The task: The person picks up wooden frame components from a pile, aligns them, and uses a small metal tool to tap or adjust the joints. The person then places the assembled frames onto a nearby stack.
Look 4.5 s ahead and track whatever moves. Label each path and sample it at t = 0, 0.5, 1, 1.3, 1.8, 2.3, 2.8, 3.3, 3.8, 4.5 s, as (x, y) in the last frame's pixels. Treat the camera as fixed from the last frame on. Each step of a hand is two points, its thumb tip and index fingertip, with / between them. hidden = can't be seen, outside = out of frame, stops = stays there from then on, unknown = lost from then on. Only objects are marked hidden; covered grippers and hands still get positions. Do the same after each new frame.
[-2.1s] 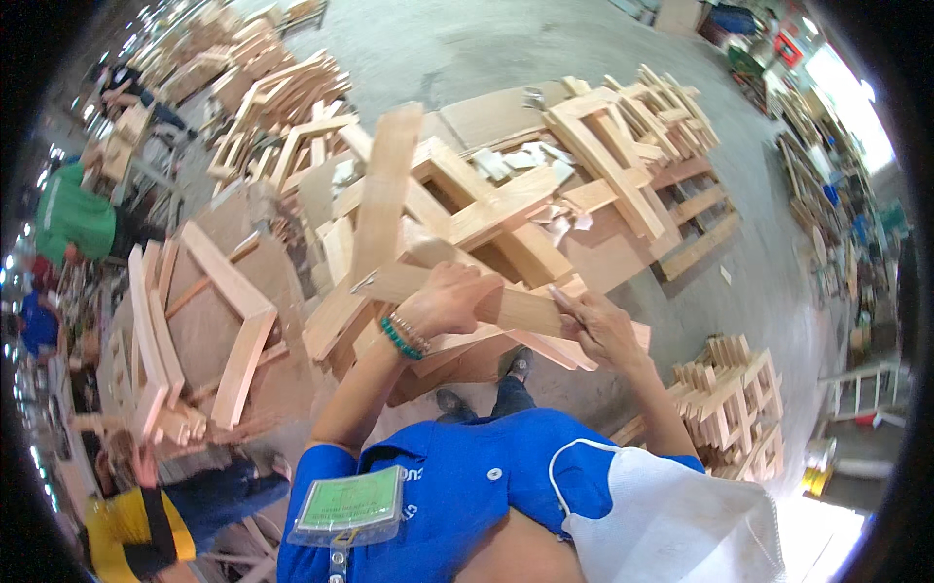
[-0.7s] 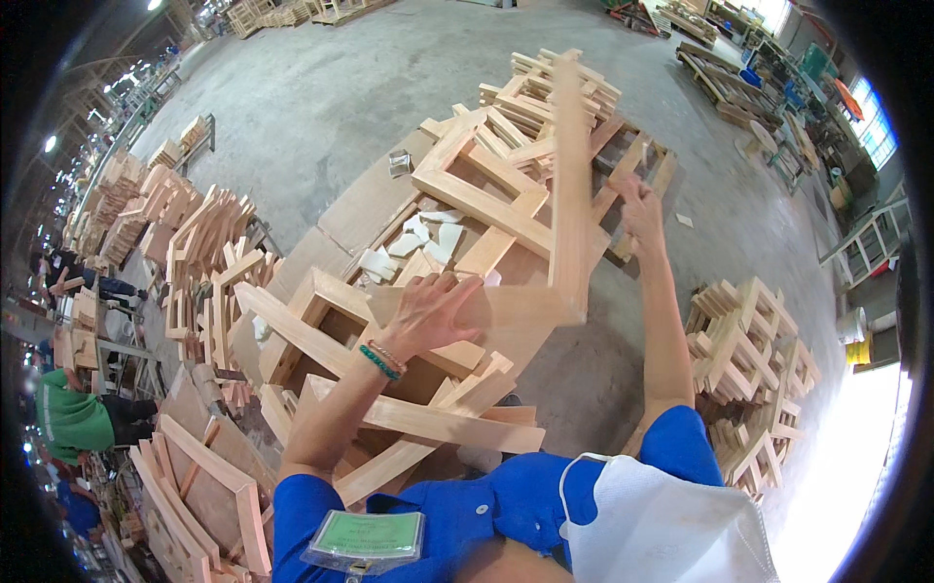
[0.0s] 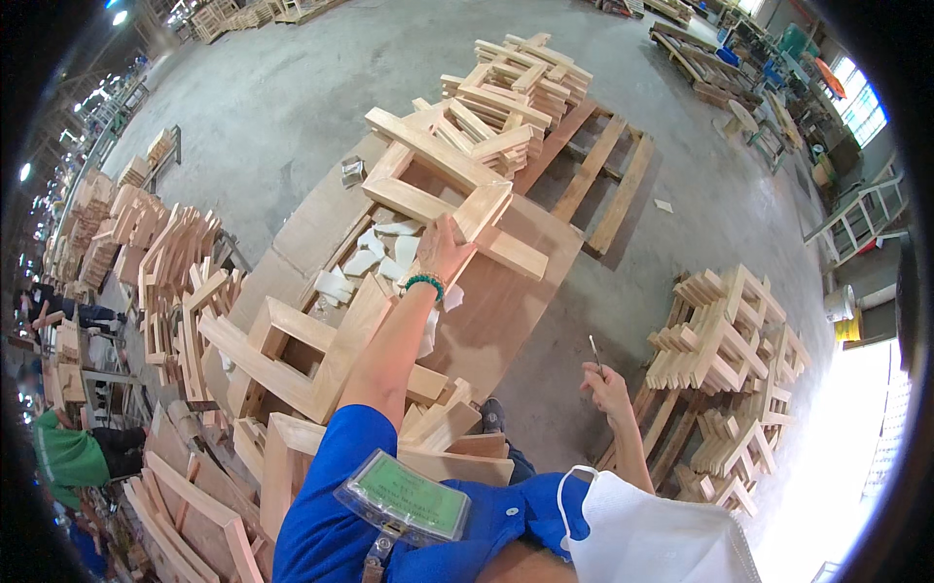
small metal tool: (594, 350) (566, 342) (478, 342) (456, 369) (490, 384) (340, 441) (276, 514) (279, 481) (270, 459) outside
L-shaped wooden frame piece: (467, 172) (447, 174) stops
L-shaped wooden frame piece: (212, 507) (212, 507) (212, 507) (212, 507) (213, 497) (193, 501) (240, 508) (249, 503) outside (231, 560)
left hand: (475, 245)/(447, 218) (379, 288)/(381, 274) (238, 527)/(256, 524) (238, 549)/(240, 545) (201, 486)/(210, 486) (168, 501)/(172, 493) (223, 507)/(226, 502) (229, 505)/(230, 500) (144, 546)/(145, 545) (156, 531)/(163, 541)
right hand: (588, 373)/(585, 368) (569, 371)/(564, 358) (492, 364)/(484, 350) (463, 390)/(455, 372) (493, 417)/(489, 395) (379, 477)/(362, 455) (318, 524)/(290, 518) (321, 490)/(296, 482) (312, 497)/(302, 472) outside

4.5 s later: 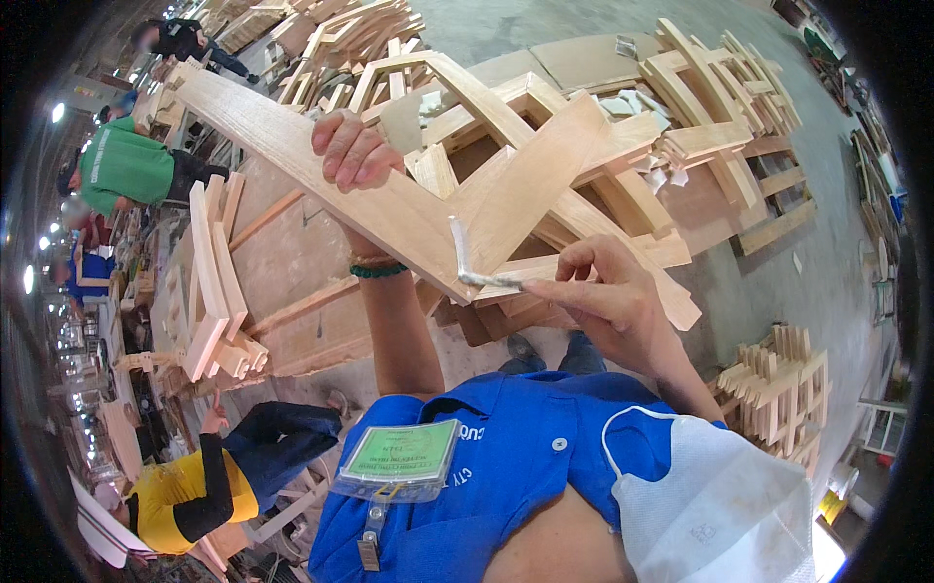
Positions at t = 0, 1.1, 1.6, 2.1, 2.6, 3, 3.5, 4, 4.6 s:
small metal tool: (493, 281) (689, 328) hidden hidden hidden hidden hidden hidden (469, 236)
L-shaped wooden frame piece: (409, 226) (634, 164) (721, 84) (690, 79) (703, 100) stops
L-shaped wooden frame piece: (209, 277) (209, 277) (209, 277) (209, 277) (209, 277) (209, 277) (204, 260) (112, 262) (292, 258)
left hand: (318, 131)/(318, 148) (689, 238)/(647, 229) (642, 175)/(641, 172) (567, 229)/(563, 225) (506, 238)/(497, 234) (273, 237)/(260, 238) (214, 268)/(199, 267) (150, 289)/(126, 295) (211, 244)/(229, 194)
right hand: (565, 304)/(538, 288) (684, 321)/(690, 309) (737, 164)/(736, 180) (719, 146)/(729, 146) (675, 208)/(677, 195) (632, 239)/(635, 231) (618, 240)/(625, 235) (728, 215)/(729, 213) (550, 247)/(510, 225)

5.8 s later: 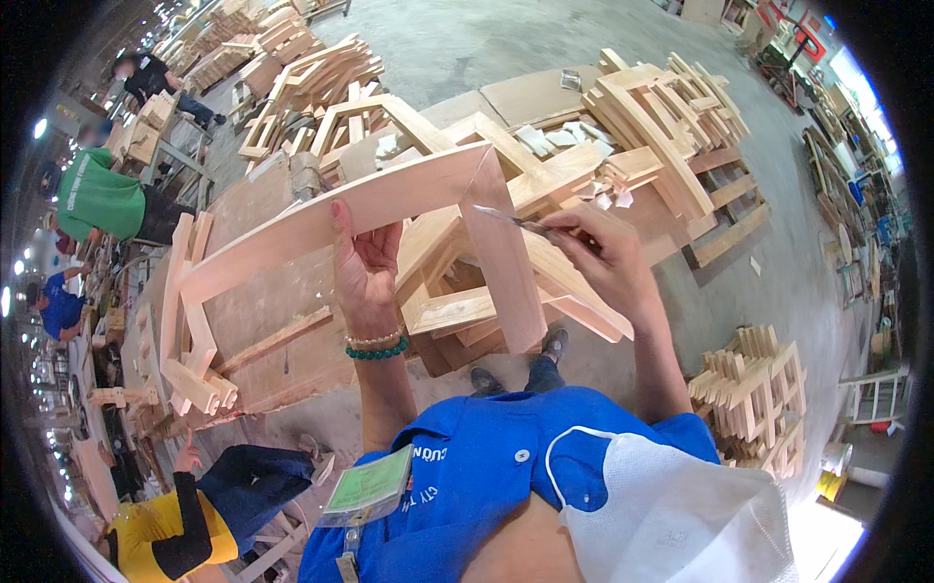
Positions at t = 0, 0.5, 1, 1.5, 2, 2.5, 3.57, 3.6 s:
small metal tool: (508, 219) (598, 148) (591, 186) (583, 219) (634, 195) (693, 58) hidden hidden
L-shaped wooden frame piece: (416, 189) (442, 188) (414, 266) (397, 283) (508, 249) (554, 46) (513, 141) (511, 143)
left hand: (335, 207)/(352, 196) (328, 206)/(361, 192) (307, 216)/(315, 229) (304, 232)/(324, 255) (444, 285)/(427, 262) (568, 203)/(538, 190) (476, 275)/(483, 259) (472, 277)/(479, 261)
right hand: (562, 238)/(553, 224) (624, 180)/(621, 170) (589, 249)/(573, 256) (554, 237)/(539, 245) (609, 196)/(595, 206) (693, 73)/(682, 63) (555, 207)/(566, 177) (557, 207)/(567, 175)

